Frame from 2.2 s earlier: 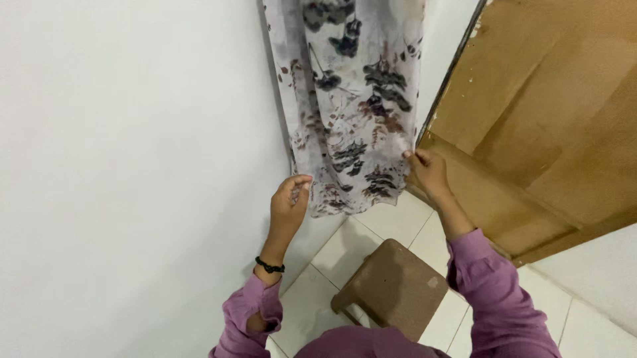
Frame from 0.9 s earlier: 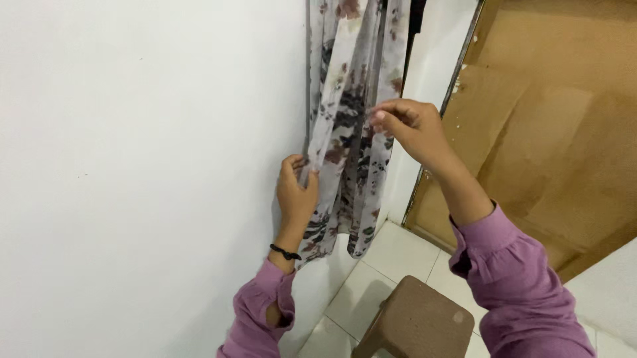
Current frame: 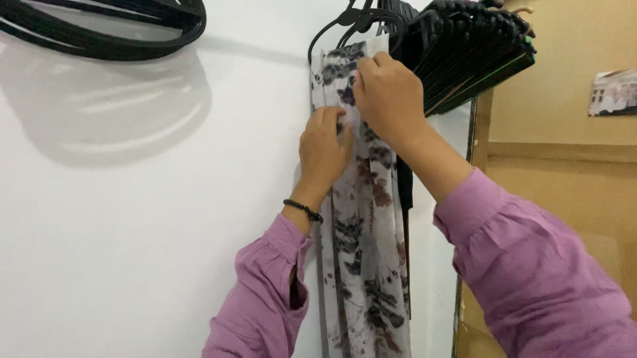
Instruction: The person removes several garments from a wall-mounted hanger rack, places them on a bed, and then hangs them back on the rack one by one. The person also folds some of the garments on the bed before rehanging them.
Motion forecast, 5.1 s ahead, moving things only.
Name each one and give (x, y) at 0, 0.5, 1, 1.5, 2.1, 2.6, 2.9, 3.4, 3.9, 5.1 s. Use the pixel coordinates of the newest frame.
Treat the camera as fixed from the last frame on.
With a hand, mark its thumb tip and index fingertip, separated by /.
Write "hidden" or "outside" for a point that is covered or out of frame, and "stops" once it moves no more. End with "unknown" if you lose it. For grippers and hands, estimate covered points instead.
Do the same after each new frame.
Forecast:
grey floral scarf on a black hanger: (360, 214) (338, 211) (337, 208) (355, 273) outside outside outside outside hidden hidden
left hand: (348, 126)/(342, 113) (321, 112)/(310, 88) (325, 121)/(313, 97) (335, 175)/(322, 157) (390, 308)/(370, 288) outside outside outside outside unknown
right hand: (359, 76)/(364, 76) (354, 27)/(358, 17) (355, 50)/(356, 52) (367, 114)/(376, 120) (484, 271)/(492, 272) outside outside outside unknown

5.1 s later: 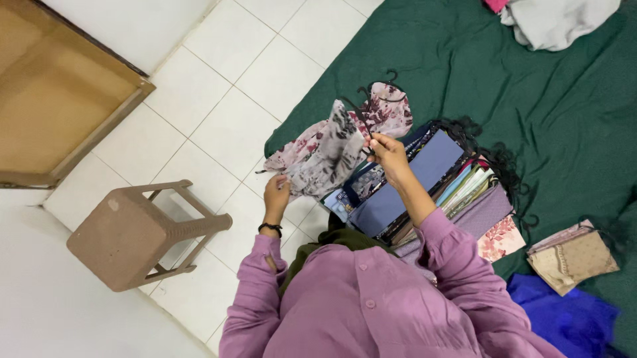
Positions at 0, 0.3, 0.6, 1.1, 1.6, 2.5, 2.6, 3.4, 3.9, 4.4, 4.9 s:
grey floral scarf on a black hanger: (328, 154) (331, 148) (345, 148) stops
left hand: (289, 180)/(285, 175) (284, 178)/(282, 175) (287, 172)/(284, 168) (304, 159)/(304, 156) (300, 153)/(300, 149) (109, 332)/(109, 322) outside outside outside unknown
right hand: (372, 141)/(367, 137) (401, 115)/(395, 113) (426, 79)/(430, 74) (392, 121)/(394, 117) (392, 126)/(388, 123) (179, 201)/(175, 199) (136, 227)/(133, 225) outside outside unknown

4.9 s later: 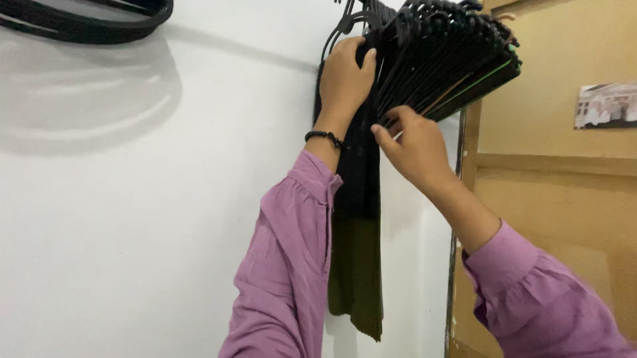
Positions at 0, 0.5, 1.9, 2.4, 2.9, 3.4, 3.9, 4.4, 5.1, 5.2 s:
small black garment on a hanger: (356, 159) (365, 164) (380, 247) (384, 302) outside outside outside hidden hidden hidden
left hand: (372, 48)/(361, 36) (374, 46)/(361, 33) (375, 110)/(379, 125) (383, 209)/(389, 206) outside outside outside unknown
right hand: (376, 128)/(390, 119) (352, 145)/(376, 135) (400, 195)/(399, 187) (456, 277)/(449, 268) outside outside unknown

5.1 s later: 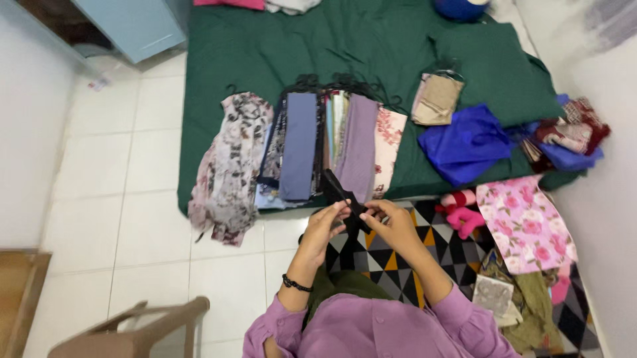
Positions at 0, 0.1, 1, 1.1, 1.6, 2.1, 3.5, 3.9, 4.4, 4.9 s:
small black garment on a hanger: (341, 197) (346, 192) (394, 165) (400, 159) (431, 131) (424, 142) (436, 97) (436, 97) (436, 97) hidden
left hand: (336, 206)/(348, 203) (347, 198)/(358, 197) (378, 139)/(373, 105) (386, 134)/(386, 105) (409, 125)/(405, 126) (421, 125)/(419, 129) (404, 93)/(406, 91) (356, 127)/(355, 126) (271, 227)/(270, 224) (212, 316)/(212, 313)
right hand: (364, 217)/(366, 205) (371, 211)/(374, 200) (441, 125)/(440, 125) (455, 118)/(450, 119) (523, 72)/(517, 74) (489, 93)/(487, 95) (458, 73)/(456, 70) (404, 92)/(401, 89) (307, 139)/(303, 136) (195, 202)/(188, 202)

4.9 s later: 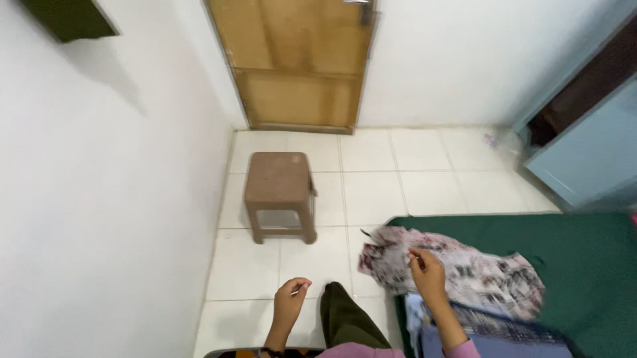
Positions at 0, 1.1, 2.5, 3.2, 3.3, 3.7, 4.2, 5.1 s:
olive green scarf on a hanger: (70, 18) (70, 18) outside outside outside outside outside outside
left hand: (306, 282)/(309, 281) (176, 122)/(181, 120) (112, 52)/(110, 48) (134, 46)/(119, 33) (135, 45)/(122, 31) (105, 25)/(103, 21) outside outside
right hand: (412, 256)/(411, 249) (209, 78)/(203, 74) (128, 20)/(134, 4) (139, 32)/(146, 33) (137, 31)/(142, 32) (117, 9)/outside outside outside

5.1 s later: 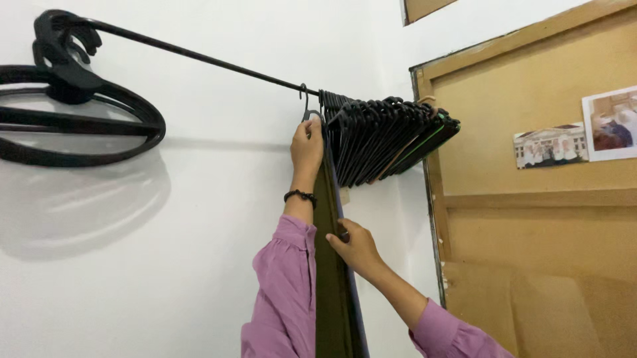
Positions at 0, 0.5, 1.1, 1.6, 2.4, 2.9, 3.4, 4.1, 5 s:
olive green scarf on a hanger: (333, 259) (328, 244) (334, 254) (398, 337) outside hidden hidden hidden hidden
left hand: (316, 118)/(312, 122) (322, 114)/(322, 125) (331, 154)/(328, 147) (421, 352)/(414, 331) outside unknown
right hand: (328, 235)/(335, 222) (328, 236)/(332, 226) (362, 236)/(360, 229) outside/(483, 351) outside unknown

